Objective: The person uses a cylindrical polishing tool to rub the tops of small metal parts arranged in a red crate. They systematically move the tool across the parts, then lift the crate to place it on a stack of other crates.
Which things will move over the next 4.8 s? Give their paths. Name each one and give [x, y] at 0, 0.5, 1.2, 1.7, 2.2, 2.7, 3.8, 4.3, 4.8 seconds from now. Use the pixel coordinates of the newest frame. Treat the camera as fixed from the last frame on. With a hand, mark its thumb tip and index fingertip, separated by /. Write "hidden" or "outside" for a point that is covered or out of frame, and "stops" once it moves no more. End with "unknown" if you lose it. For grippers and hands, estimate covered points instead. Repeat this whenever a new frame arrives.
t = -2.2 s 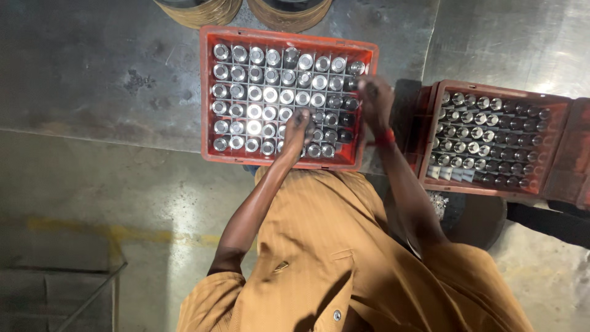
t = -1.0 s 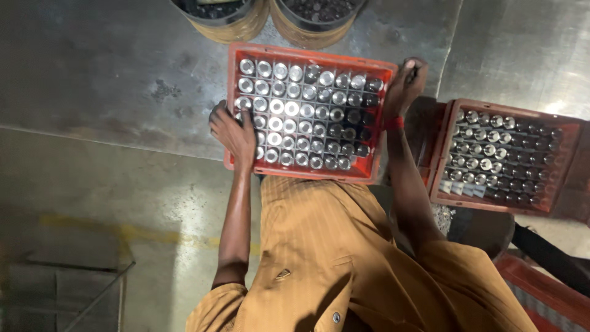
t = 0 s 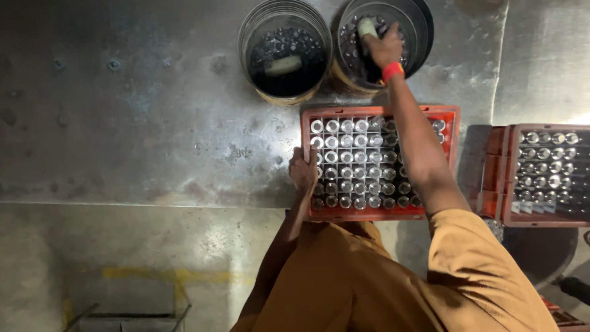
pale cylindrical polishing tool: [368, 33] [416, 151] [484, 190] [479, 198] [479, 171] [455, 140] [455, 133] [457, 132] [431, 164]
left hand: [314, 147]/[306, 153] [314, 146]/[304, 152] [315, 142]/[301, 149] [315, 163]/[298, 158] [316, 183]/[296, 175] [314, 184]/[294, 176] stops
right hand: [359, 26]/[399, 7] [439, 143]/[416, 140] [482, 191]/[510, 174] [468, 203]/[489, 194] [466, 174]/[482, 166] [452, 139]/[464, 124] [442, 137]/[453, 124] [451, 130]/[463, 115] [421, 161]/[423, 152]

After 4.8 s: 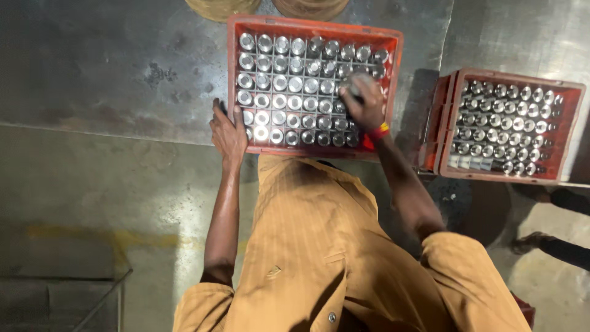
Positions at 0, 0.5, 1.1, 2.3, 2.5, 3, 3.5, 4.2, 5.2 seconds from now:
red crate of flat-topped metal parts: [313, 89] [312, 87] [313, 86] [311, 87] [311, 88] [313, 90] [316, 89] [316, 80] [316, 75]
pale cylindrical polishing tool: [358, 86] [368, 94] [357, 81] [348, 141] [367, 138] [353, 115] [330, 104] [341, 98] [356, 30]
right hand: [347, 82]/[350, 72] [364, 97]/[377, 82] [355, 84]/[369, 67] [348, 146]/[353, 135] [371, 142]/[377, 131] [343, 128]/[350, 119] [318, 114]/[323, 99] [335, 96]/[339, 83] [343, 38]/[354, 21]

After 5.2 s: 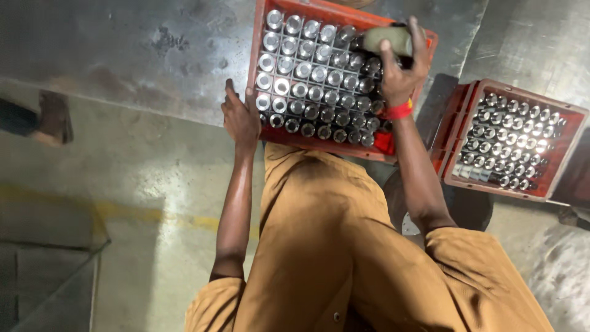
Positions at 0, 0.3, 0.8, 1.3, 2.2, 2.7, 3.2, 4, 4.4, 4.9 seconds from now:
red crate of flat-topped metal parts: [337, 78] [339, 78] [339, 75] [343, 74] [338, 67] stops
pale cylindrical polishing tool: [387, 41] [362, 67] [386, 14] [343, 16] [338, 34] [335, 60] [335, 80] [303, 110] [309, 102] [295, 78]
left hand: [250, 90]/[228, 80] [251, 89]/[229, 80] [251, 86]/[230, 77] [250, 84]/[231, 75] [247, 81]/[230, 73] [243, 84]/[224, 76] [241, 86]/[218, 78] [180, 62]/[150, 55] [219, 94]/[199, 87] [226, 87]/[208, 80]
right hand: [373, 46]/[387, 31] [356, 70]/[371, 50] [377, 15]/outside [336, 15]/outside [331, 38]/[344, 14] [329, 62]/[339, 40] [329, 79]/[334, 63] [302, 118]/[303, 107] [302, 116]/[310, 100] [284, 82]/[285, 63]

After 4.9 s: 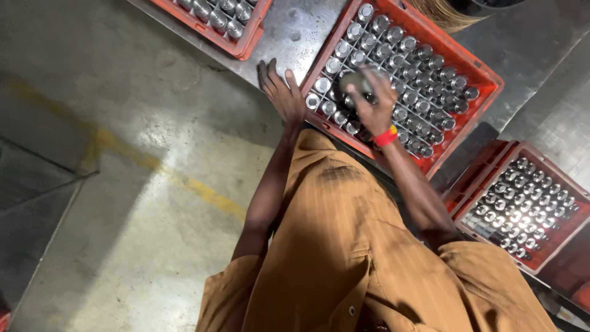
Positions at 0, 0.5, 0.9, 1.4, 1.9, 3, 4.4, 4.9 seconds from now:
red crate of flat-topped metal parts: [398, 85] [398, 85] [398, 85] [400, 94] [396, 96] [395, 99] [384, 97] [389, 97]
pale cylindrical polishing tool: [358, 86] [319, 103] [344, 70] [343, 56] [385, 47] [388, 30] [423, 56] [394, 62]
left hand: [287, 70]/[272, 59] [280, 70]/[274, 62] [275, 75]/[276, 69] [304, 61]/[296, 45] [320, 57]/[314, 43] [321, 62]/[311, 43] [314, 64]/[311, 46] [313, 62]/[308, 41]
right hand: [345, 85]/[354, 69] [316, 106]/[315, 96] [338, 65]/[351, 48] [339, 46]/[352, 33] [373, 37]/[394, 25] [382, 13]/outside [419, 29]/[442, 21] [387, 52]/[401, 40]

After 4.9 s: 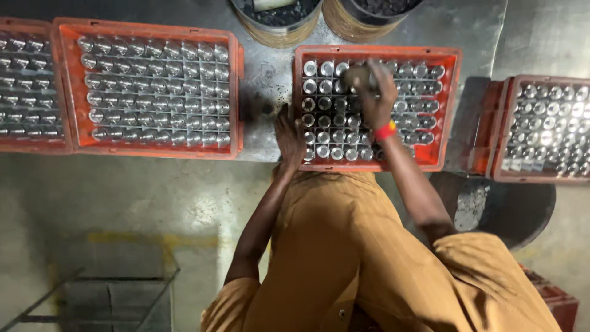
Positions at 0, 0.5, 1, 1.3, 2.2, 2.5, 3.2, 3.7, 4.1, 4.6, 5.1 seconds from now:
red crate of flat-topped metal parts: [374, 109] [378, 107] [380, 108] [377, 109] [410, 148] [495, 140] outside outside outside outside outside
pale cylindrical polishing tool: [362, 77] [385, 62] outside outside stops
faded red crate of metal parts: [551, 130] [551, 130] [551, 130] [551, 130] [551, 130] [551, 130] hidden hidden hidden [549, 146] outside
left hand: [299, 119]/[286, 105] [310, 88]/[295, 95] [300, 84]/[288, 95] [300, 87]/[287, 97] [316, 137]/[313, 135] [392, 135]/[383, 136] [549, 120]/[517, 117] [570, 134]/[573, 117] outside outside outside
right hand: [352, 82]/[358, 69] [388, 58]/[397, 43] outside [445, 94]/[449, 95] [453, 147]/[449, 148] [554, 131]/[542, 145] outside outside/[585, 180] outside outside outside

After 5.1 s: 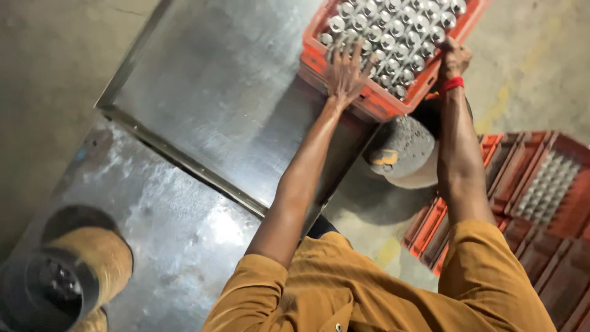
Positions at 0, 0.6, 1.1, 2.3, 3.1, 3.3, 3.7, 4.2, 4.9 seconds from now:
red crate of flat-topped metal parts: [392, 37] [352, 72] hidden hidden hidden hidden hidden hidden hidden
left hand: [388, 42]/[372, 16] [206, 259]/[201, 256] outside outside outside outside outside outside outside
right hand: [445, 12]/[435, 23] [263, 125]/[265, 111] outside outside outside outside outside outside outside

